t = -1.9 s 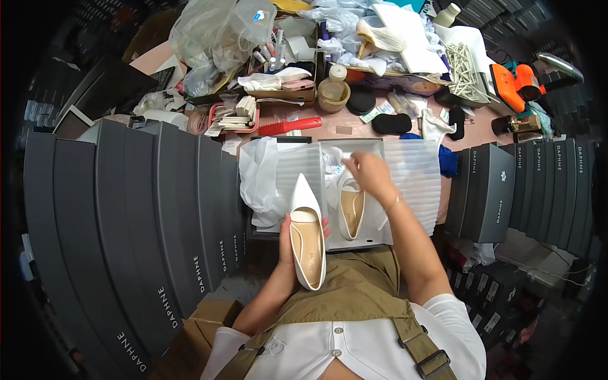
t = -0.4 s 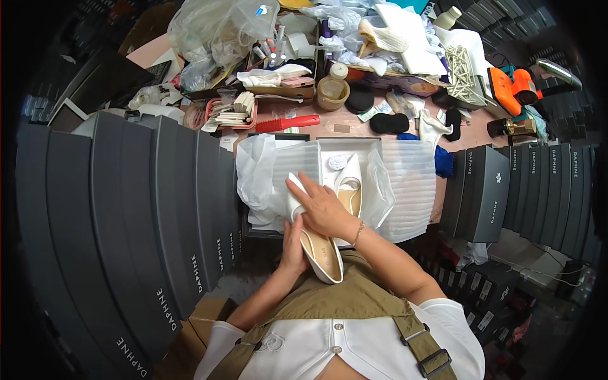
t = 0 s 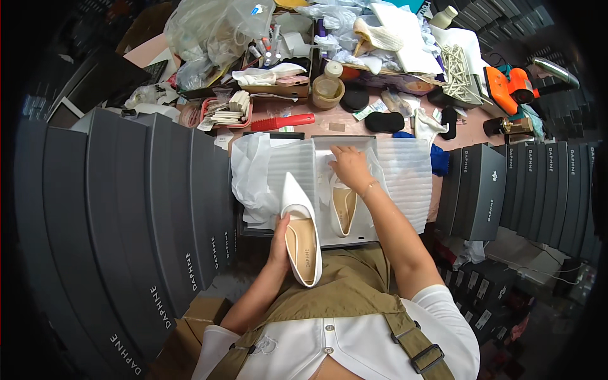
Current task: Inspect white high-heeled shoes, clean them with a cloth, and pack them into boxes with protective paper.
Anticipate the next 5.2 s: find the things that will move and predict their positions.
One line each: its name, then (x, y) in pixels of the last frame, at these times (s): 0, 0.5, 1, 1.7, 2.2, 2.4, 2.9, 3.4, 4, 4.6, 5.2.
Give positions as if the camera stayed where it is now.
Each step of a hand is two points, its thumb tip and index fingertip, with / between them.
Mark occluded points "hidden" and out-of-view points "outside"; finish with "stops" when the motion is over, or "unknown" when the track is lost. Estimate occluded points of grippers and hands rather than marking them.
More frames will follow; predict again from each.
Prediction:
white high-heeled shoe: (301, 231) (305, 228) (305, 235) (275, 191) stops
crumpled paper stuffing ball: (333, 160) (300, 208) (309, 224) hidden hidden hidden hidden hidden hidden hidden hidden
dark gray shoebox base: hidden hidden hidden (492, 344) (481, 326) (483, 325) (474, 324) (401, 251) (409, 226) (411, 221) (410, 219)
dark gray shoebox lid: hidden hidden hidden (501, 345) (492, 327) (491, 325) (473, 310) (402, 224) (493, 193) (498, 199) (498, 199)
white high-heeled shoe: hidden hidden hidden hidden hidden hidden hidden hidden hidden (399, 218) (387, 201)
left hand: (285, 215)/(299, 213) (288, 208)/(305, 207) (295, 218)/(311, 217) (245, 154)/(235, 141) (414, 243)/(419, 230) (438, 287)/(444, 279) (445, 326)/(464, 300) (358, 230)/(354, 216) (359, 244)/(353, 226) (368, 248)/(368, 225) (363, 246)/(365, 218)
right hand: (332, 163)/(333, 153) (302, 224)/(301, 216) (313, 226)/(322, 189) (399, 250)/(414, 233) (483, 335)/(481, 335) (479, 335)/(477, 329) (432, 340)/(435, 322) (401, 243)/(393, 234) (481, 257)/(494, 236) (408, 241)/(422, 205) (389, 237)/(392, 213)

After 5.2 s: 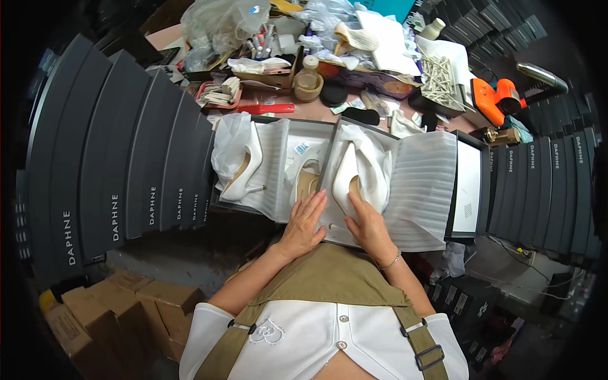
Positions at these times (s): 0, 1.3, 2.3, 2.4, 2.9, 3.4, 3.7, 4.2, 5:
dark gray shoebox base: (359, 185) (358, 188) (352, 195) (355, 202) (348, 214) (358, 177) (355, 190) (354, 186) (354, 183)
white high-heeled shoe: (346, 179) (347, 214) stops
white high-heeled shoe: (376, 178) (372, 180) (358, 135) (357, 145) (291, 166) (333, 206) (330, 220) (332, 217) hidden
white tissue shoe wrap: (374, 166) (372, 174) (365, 149) (364, 156) (303, 162) (339, 195) (331, 208) (329, 199) (332, 202)
left hand: (323, 228)/(325, 197) (318, 226)/(322, 197) (322, 226)/(324, 203) (324, 227)/(327, 203) (327, 227)/(329, 206) (317, 222)/(308, 191) (315, 225)/(309, 204) (314, 222)/(311, 202) (315, 215)/(309, 188)
right hand: (349, 219)/(352, 193) (384, 162)/(383, 147) (385, 146)/(383, 142) (386, 150)/(384, 146) (334, 141)/(320, 138) (328, 187)/(324, 188) (326, 183)/(323, 170) (361, 184)/(359, 173) (409, 177)/(403, 174)

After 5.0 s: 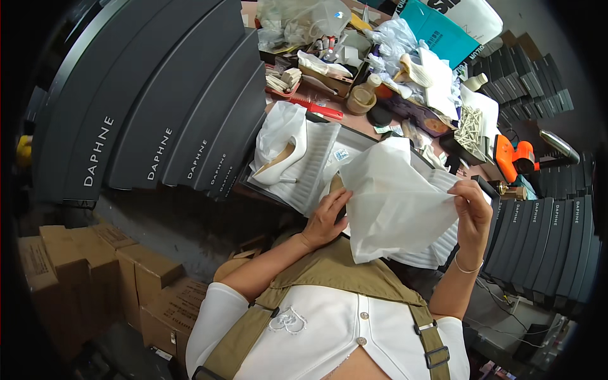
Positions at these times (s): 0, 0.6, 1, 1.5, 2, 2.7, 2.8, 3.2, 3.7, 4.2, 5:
white high-heeled shoe: (335, 182) (335, 182) (335, 182) (335, 182) (335, 182) (334, 171) (336, 169) (336, 174) (349, 185) stops
dark gray shoebox base: (388, 197) (390, 195) (395, 199) (406, 203) (412, 206) stops
white tissue shoe wrap: (394, 201) (450, 220) (428, 222) (439, 227) (434, 221) (444, 220) (444, 220) (444, 220) (444, 220) (444, 220) (440, 225)
left hand: (345, 218)/(350, 190) (349, 224)/(359, 211) (358, 230)/(369, 215) (377, 231)/(385, 219) (377, 220)/(378, 208) (310, 185)/(314, 174) (310, 179)/(322, 176) (307, 182)/(326, 186) (324, 215)/(336, 204) (330, 224)/(339, 205) (328, 197)/(320, 173)
right hand: (451, 197)/(448, 193) (514, 205)/(511, 198) (456, 219)/(454, 213) (458, 224)/(457, 220) (448, 211)/(448, 208) (372, 216)/(372, 200) (365, 208)/(365, 188) (353, 212)/(345, 199) (357, 219)/(359, 208) (359, 218)/(359, 208) (449, 240)/(461, 235)

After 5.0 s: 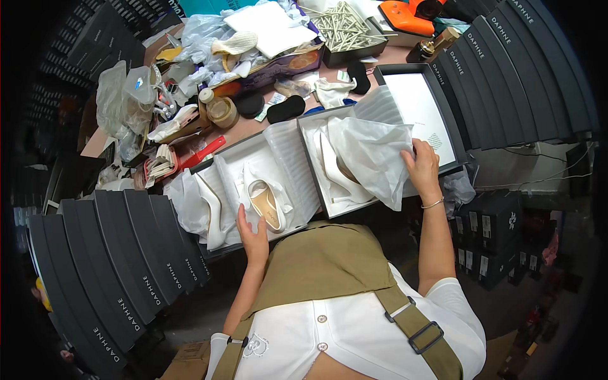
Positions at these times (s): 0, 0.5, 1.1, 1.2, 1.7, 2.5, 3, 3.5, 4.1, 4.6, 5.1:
white high-heeled shoe: (336, 170) (331, 166) (312, 170) (313, 169) (343, 163) (343, 163) (343, 163) (343, 163) (343, 163) (343, 163) (336, 172)
white tissue shoe wrap: (374, 155) (370, 158) (370, 158) (370, 158) (371, 157) (354, 160) (358, 164) (352, 161) (359, 164) (356, 162) (368, 154)
left hand: (262, 218)/(242, 205) (269, 213)/(248, 200) (268, 217)/(251, 205) (268, 215)/(256, 204) (276, 207)/(269, 194) (364, 176)/(358, 179) (341, 154)/(339, 172) (323, 147)/(319, 171) (344, 180)/(336, 188) (222, 231)/(215, 225) (351, 190)/(348, 188)
right hand: (404, 153)/(413, 138) (345, 193)/(345, 178) (326, 194)/(328, 189) (325, 196)/(327, 191) (397, 159)/(406, 132) (363, 189)/(370, 156) (364, 175)/(374, 147) (390, 151)/(389, 146) (395, 145)/(388, 133) (386, 141)/(379, 133) (404, 131)/(395, 121)

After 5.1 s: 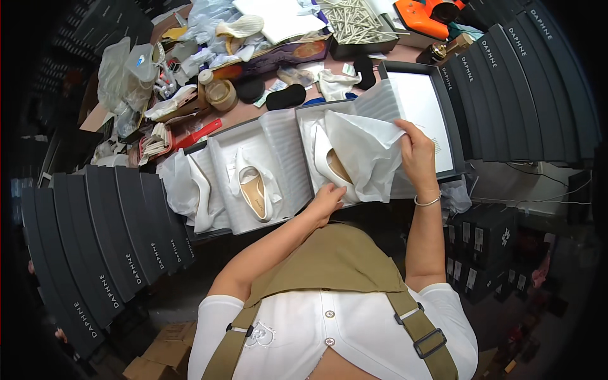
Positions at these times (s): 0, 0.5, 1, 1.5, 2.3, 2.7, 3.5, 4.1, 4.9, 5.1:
white high-heeled shoe: (253, 189) (253, 189) (253, 189) (253, 189) (253, 189) (253, 189) (254, 190) (247, 195) (238, 220) (230, 236)
white high-heeled shoe: (331, 166) (318, 176) (267, 186) (183, 206) (258, 191) (313, 169) (328, 156) stops
white tissue shoe wrap: (366, 152) (371, 151) (365, 153) (338, 162) (345, 163) (361, 161) (350, 154) (353, 158) stops
left hand: (345, 187)/(343, 184) (313, 181)/(322, 177) (276, 173)/(305, 169) (189, 195)/(200, 179) (259, 193)/(269, 192) (311, 182)/(298, 168) (252, 201)/(236, 189) (227, 223)/(250, 210) (211, 189)/(237, 174) (216, 189)/(240, 178)
right hand: (407, 133)/(399, 121) (412, 132)/(404, 120) (410, 133)/(402, 122) (338, 169)/(329, 155) (357, 173)/(357, 143) (374, 137)/(376, 135) (369, 140)/(368, 134) (273, 213)/(276, 170) (252, 240)/(248, 194) (255, 222)/(252, 210)

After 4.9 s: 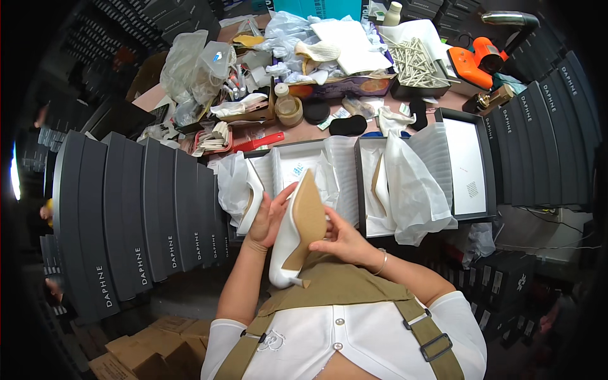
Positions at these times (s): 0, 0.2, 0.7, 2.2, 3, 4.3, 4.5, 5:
white high-heeled shoe: (298, 227) (282, 241) (282, 235) (284, 233) (288, 224) (280, 238) (281, 240) (280, 227)
white cleaning cloth: (393, 121) (393, 121) (392, 114) (306, 202) (311, 117) (301, 112) stops
cream stained cloth: (316, 52) (316, 52) (316, 52) (316, 52) (316, 52) (286, 201) (295, 199) (312, 183)
left hand: (278, 193)/(301, 186) (281, 195)/(302, 190) (271, 197)/(289, 192) (272, 198)/(297, 198) (267, 198)/(286, 192) (265, 202)/(283, 191) (267, 204)/(285, 192) (272, 196)/(286, 186)
right hand: (310, 247)/(311, 206) (313, 231)/(310, 221) (378, 124)/(379, 123) (290, 195)/(290, 191) (304, 100)/(303, 94) (291, 203)/(280, 181) (295, 200)/(286, 184) (300, 178)/(292, 178)

